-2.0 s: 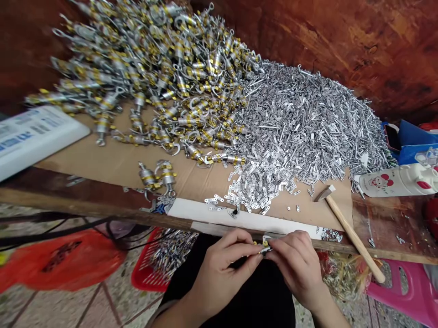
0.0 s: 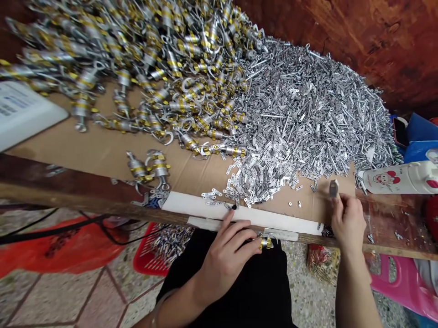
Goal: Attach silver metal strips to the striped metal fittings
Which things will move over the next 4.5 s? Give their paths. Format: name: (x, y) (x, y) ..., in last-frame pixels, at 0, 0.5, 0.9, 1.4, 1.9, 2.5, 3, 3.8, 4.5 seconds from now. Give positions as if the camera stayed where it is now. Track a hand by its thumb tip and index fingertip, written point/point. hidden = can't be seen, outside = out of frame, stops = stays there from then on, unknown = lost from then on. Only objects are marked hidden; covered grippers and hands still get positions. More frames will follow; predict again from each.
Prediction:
small hammer with wooden handle: (346, 223) (314, 275) (352, 236) (348, 225) stops
left hand: (258, 242)/(263, 243) (260, 243)/(264, 243) (259, 242)/(262, 243) (258, 245)/(267, 244) (260, 249)/(268, 251) (261, 247)/(265, 253) (264, 245)/(268, 233) (262, 245)/(269, 235) (262, 244)/(264, 243)
right hand: (336, 199)/(333, 201) (284, 254)/(276, 234) (334, 198)/(337, 190) (279, 192)/(279, 195) (273, 259)/(273, 256) (275, 247)/(269, 248) (277, 216)/(275, 218) (286, 212)/(283, 203) (278, 229)/(272, 220)

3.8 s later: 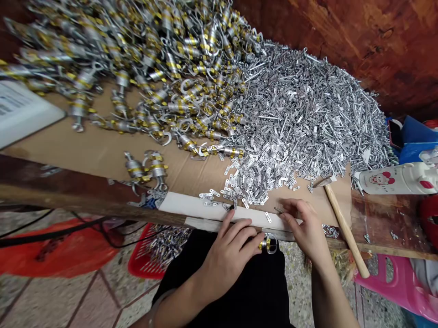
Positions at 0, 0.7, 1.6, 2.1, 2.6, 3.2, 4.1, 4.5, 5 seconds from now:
small hammer with wooden handle: (342, 224) (342, 224) (342, 223) (344, 228) (347, 234) (348, 223) stops
small silver metal strip: (268, 218) (268, 218) (268, 218) (268, 218) (268, 218) (267, 220) (266, 254) (266, 244) hidden
left hand: (259, 245)/(266, 236) (259, 245)/(260, 244) (258, 244)/(261, 244) (259, 245)/(260, 244) (259, 245)/(261, 244) (254, 249)/(263, 245) (256, 247)/(260, 255) (260, 254)/(265, 243) (261, 243)/(266, 233)
right hand: (283, 213)/(280, 204) (275, 230)/(269, 221) (328, 193)/(337, 193) unknown

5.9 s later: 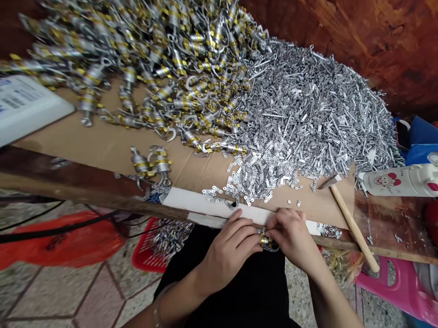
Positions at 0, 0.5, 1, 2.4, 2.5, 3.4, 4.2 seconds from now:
small hammer with wooden handle: (350, 222) (348, 223) (311, 254) (364, 230) (355, 221) (353, 222) (353, 216)
yellow-striped metal hook fitting: (261, 240) (261, 240) (261, 242) (258, 251) (255, 250) hidden hidden
yellow-striped metal hook fitting: (231, 147) (231, 147) (231, 147) (231, 147) (231, 147) (226, 148) (251, 235)
left hand: (260, 244)/(261, 241) (260, 243)/(262, 241) (260, 243)/(262, 240) (251, 255)/(261, 257) (246, 256)/(253, 257) (229, 166)/(240, 155) (244, 240)/(254, 225)
right hand: (267, 230)/(266, 232) (330, 192)/(333, 193) (332, 251)/(320, 240) (337, 195)/(339, 183) (335, 189)/(335, 178) (319, 196)/(317, 187) (269, 221)/(267, 226)

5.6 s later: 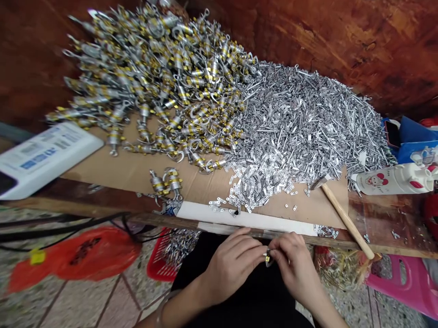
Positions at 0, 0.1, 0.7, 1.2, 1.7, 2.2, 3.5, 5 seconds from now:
small hammer with wooden handle: (344, 216) (344, 216) (344, 216) (344, 216) (344, 216) (313, 272) (347, 211) (347, 211)
yellow-striped metal hook fitting: (261, 254) (259, 247) (259, 243) (258, 243) (260, 242) (260, 242) (255, 243) (259, 241)
left hand: (261, 253)/(266, 252) (262, 252)/(267, 243) (258, 243)/(266, 237) (257, 243)/(262, 244) (257, 243)/(261, 245) (257, 243)/(262, 243) (251, 245)/(260, 244) (259, 238)/(263, 242)
right hand: (273, 247)/(269, 253) (270, 241)/(267, 246) (271, 202)/(268, 206) (271, 241)/(258, 236) (316, 200)/(321, 190) (288, 249)/(279, 240) (276, 208)/(269, 188) (274, 243)/(268, 240)

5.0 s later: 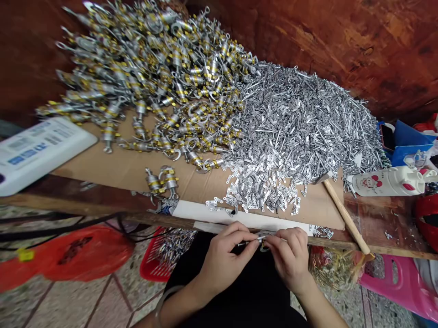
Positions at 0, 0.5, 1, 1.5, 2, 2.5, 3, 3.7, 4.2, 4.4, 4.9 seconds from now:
small hammer with wooden handle: (343, 212) (343, 212) (343, 212) (343, 212) (343, 212) (343, 212) (343, 212) (343, 212) (338, 223) (308, 269) (325, 244)
left hand: (255, 238)/(259, 242) (256, 247)/(262, 241) (254, 247)/(262, 241) (256, 245)/(263, 245) stops
right hand: (271, 243)/(265, 240) (267, 237)/(264, 244) (267, 232)/(265, 233) (265, 228)/(262, 232) (272, 201)/(271, 202) (278, 207)/(274, 208) (267, 237)/(260, 237) (270, 228)/(269, 230) (320, 204)/(317, 201) (288, 253)/(278, 236) (308, 220)/(306, 211)

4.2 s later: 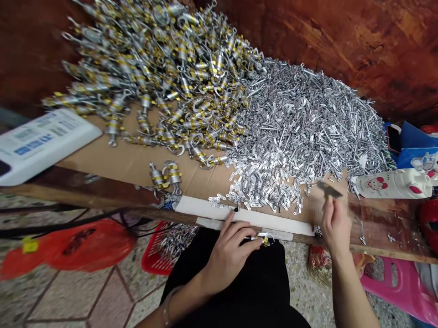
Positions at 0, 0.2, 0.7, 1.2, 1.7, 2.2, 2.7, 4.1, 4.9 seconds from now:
small hammer with wooden handle: (341, 223) (310, 269) (328, 244) (340, 221) stops
left hand: (256, 240)/(263, 242) (256, 242)/(263, 242) (256, 241)/(262, 243) (254, 240)/(263, 242) (252, 238)/(256, 230) (254, 237)/(259, 238) (258, 240)/(262, 245) stops
right hand: (322, 203)/(319, 201) (289, 252)/(279, 235) (309, 219)/(307, 210) (277, 204)/(275, 203) (271, 225)/(267, 228) (269, 242)/(268, 234) (268, 239)/(264, 241) (261, 206)/(259, 207) (265, 230)/(269, 229)

